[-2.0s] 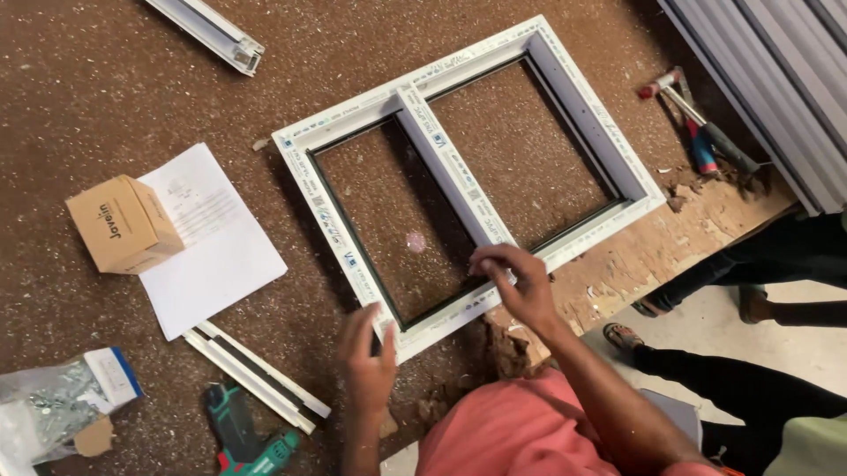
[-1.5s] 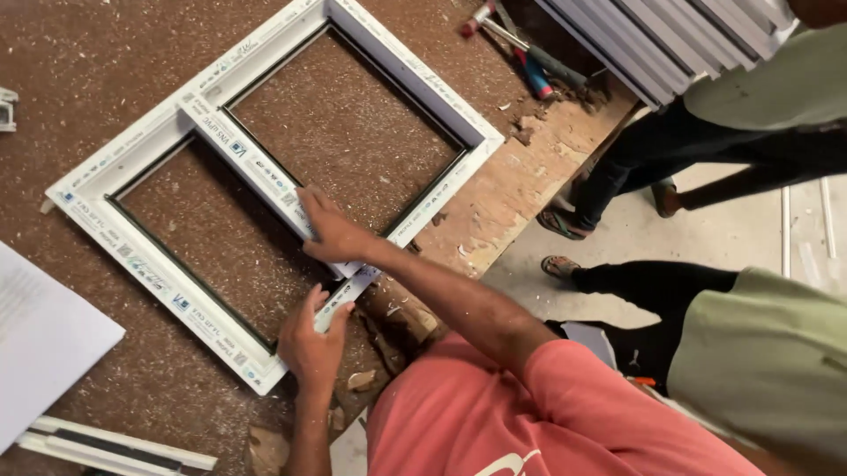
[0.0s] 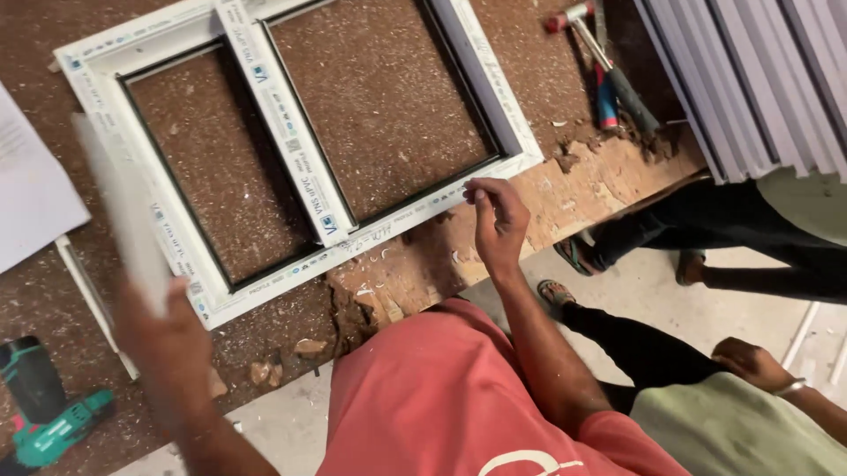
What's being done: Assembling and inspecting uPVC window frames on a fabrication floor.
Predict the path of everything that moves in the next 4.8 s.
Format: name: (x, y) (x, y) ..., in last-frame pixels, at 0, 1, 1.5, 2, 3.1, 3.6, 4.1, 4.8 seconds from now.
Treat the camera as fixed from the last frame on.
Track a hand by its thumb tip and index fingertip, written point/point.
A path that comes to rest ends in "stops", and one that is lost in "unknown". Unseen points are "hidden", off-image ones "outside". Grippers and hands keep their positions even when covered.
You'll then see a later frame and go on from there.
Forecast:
thin white glazing bead: (126, 212) (451, 192) (452, 191) (451, 191) (444, 190) (433, 191) (418, 185) (418, 185)
thin white glazing bead: (95, 307) (95, 307) (95, 307) (95, 307) (95, 307) (92, 344) (146, 302) (362, 64)
left hand: (189, 287)/(157, 270) (439, 202)/(434, 191) (446, 215)/(433, 193) (430, 219)/(432, 191) (415, 229)/(426, 190) (117, 340)/(80, 352) (161, 284)/(130, 270) (351, 72)/(333, 35)
right hand: (478, 191)/(471, 185) (528, 182)/(523, 171) (476, 206)/(473, 169) (471, 201)/(452, 174) (472, 194)/(451, 171) (464, 198)/(449, 171) (424, 212)/(415, 155) outside/(380, 16)

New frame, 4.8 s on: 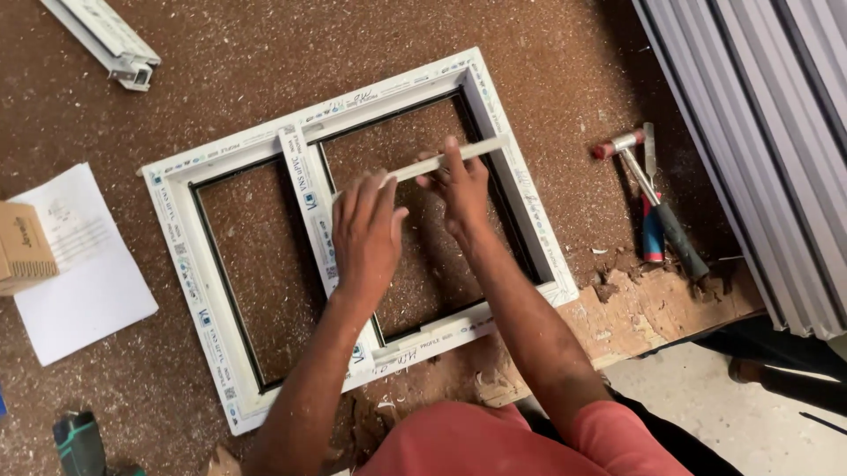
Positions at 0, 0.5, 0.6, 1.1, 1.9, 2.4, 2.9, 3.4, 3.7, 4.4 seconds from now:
thin white glazing bead: (421, 168) (396, 114) (397, 110) (397, 101) (398, 97) (394, 99) (389, 101) (373, 108) (363, 110) (383, 104)
long white uPVC mullion: (322, 245) (322, 245) (322, 245) (322, 245) (322, 245) (322, 245) (322, 245) (322, 245) (312, 273) (297, 263)
left hand: (403, 213)/(390, 183) (369, 142)/(370, 121) (374, 135)/(371, 118) (370, 134)/(367, 119) (371, 121)/(366, 109) (369, 119)/(360, 108) (364, 125)/(364, 119) (342, 147)/(315, 105) (287, 185)/(265, 145) (367, 116)/(356, 93)
right hand: (452, 141)/(440, 152) (405, 112)/(437, 104) (402, 109)/(446, 94) (397, 112)/(440, 89) (402, 108)/(442, 87) (414, 109)/(436, 91) (413, 110)/(426, 106) (390, 113)/(391, 79) (390, 105)/(395, 75) (382, 107)/(393, 77)

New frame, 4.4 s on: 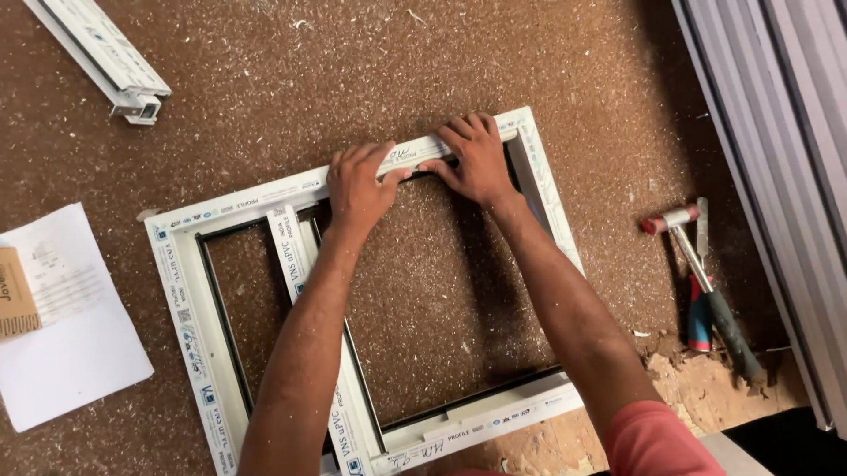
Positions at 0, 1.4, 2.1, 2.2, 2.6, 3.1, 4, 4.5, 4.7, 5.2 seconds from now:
thin white glazing bead: (423, 168) (437, 152) stops
long white uPVC mullion: (318, 341) hidden (343, 302) (347, 308) (356, 304) (361, 295) (363, 318) stops
short white uPVC mullion: (90, 50) (90, 50) (90, 50) (90, 50) (90, 50) (92, 43) (96, 31) (111, 72) (297, 253) outside
left hand: (402, 171)/(389, 145) (388, 345)/(382, 299) (390, 406)/(338, 373) (391, 411)/(341, 375) (405, 407)/(355, 372) (412, 397)/(355, 368) (151, 72)/(97, 61) (141, 141)/(125, 109) (308, 367)/(308, 282) outside
right hand: (420, 166)/(434, 130) (550, 267)/(530, 223) (567, 254)/(551, 226) (567, 255)/(550, 227) (569, 250)/(548, 225) (568, 259)/(549, 237) (563, 245)/(548, 229) (550, 247)/(543, 223) (527, 272)/(548, 241) outside

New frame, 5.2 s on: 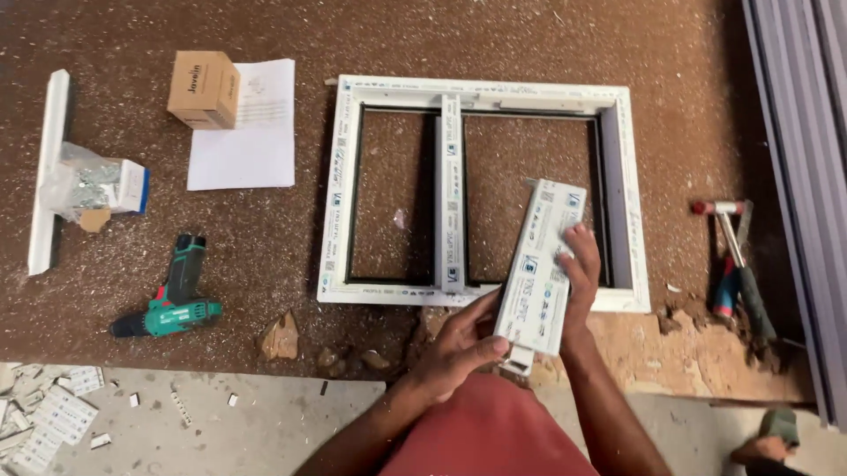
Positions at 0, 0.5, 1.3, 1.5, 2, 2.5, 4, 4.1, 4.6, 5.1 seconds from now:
short white uPVC mullion: (543, 271) (595, 233) (558, 225) (555, 220) (553, 224) (559, 216) (561, 219) (559, 218) (559, 215) (560, 211)
left hand: (505, 344)/(511, 294) (472, 324)/(469, 300) (423, 292)/(423, 284) (421, 292)/(422, 284) (420, 290)/(420, 281) (434, 293)/(423, 272) (468, 289)/(443, 245) (466, 288)/(440, 246) (459, 276)/(437, 244) (458, 274)/(440, 243)
right hand: (529, 273)/(561, 255) (584, 221)/(602, 219) (547, 220)/(555, 226) (539, 229)/(545, 232) (521, 230)/(524, 200) (552, 218)/(518, 200) stops

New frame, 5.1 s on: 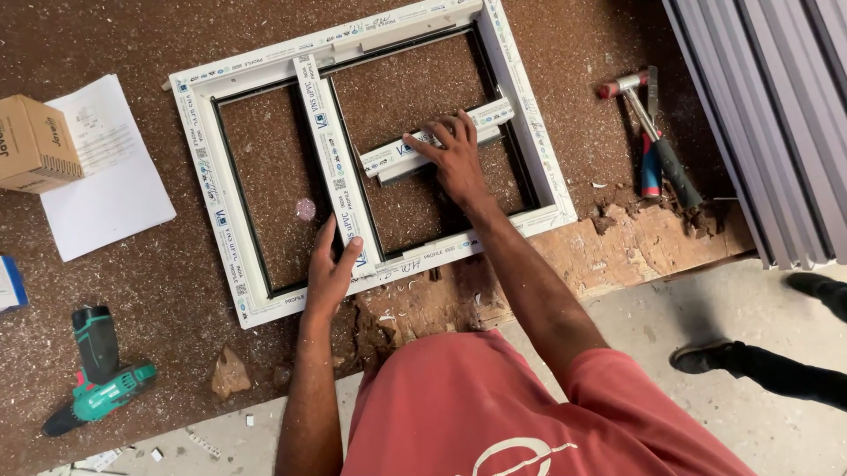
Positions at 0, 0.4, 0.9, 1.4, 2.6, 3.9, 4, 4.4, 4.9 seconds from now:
left hand: (359, 239)/(338, 212) (360, 239)/(337, 213) (358, 240)/(336, 215) (357, 241)/(336, 215) (366, 236)/(343, 210) (374, 209)/(338, 182) (376, 207)/(340, 181) (370, 197)/(339, 175) (390, 280)/(359, 253)
right hand: (445, 151)/(404, 139) (447, 153)/(403, 143) (455, 155)/(411, 138) (454, 151)/(414, 135) (445, 147)/(413, 135) (438, 144)/(411, 131) (438, 144)/(411, 131) (432, 161)/(410, 141) (409, 281)/(407, 241)

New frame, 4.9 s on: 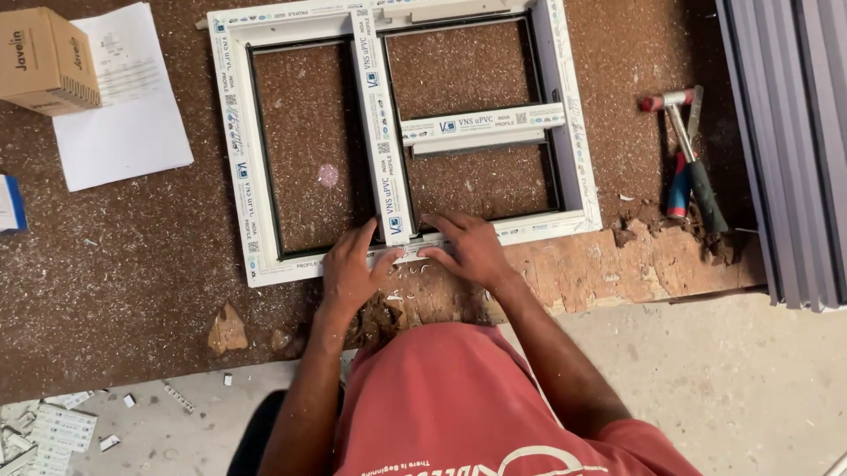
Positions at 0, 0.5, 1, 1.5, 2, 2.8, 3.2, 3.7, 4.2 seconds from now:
left hand: (401, 252)/(373, 219) (399, 244)/(374, 218) (413, 183)/(371, 148) (393, 186)/(358, 149) (392, 198)/(359, 162) (398, 236)/(363, 191) stops
right hand: (421, 256)/(426, 215) (419, 247)/(432, 223) (438, 241)/(423, 222) (432, 244)/(425, 225) (411, 241)/(413, 207) (410, 251)/(417, 213) (407, 239)/(419, 212) stops

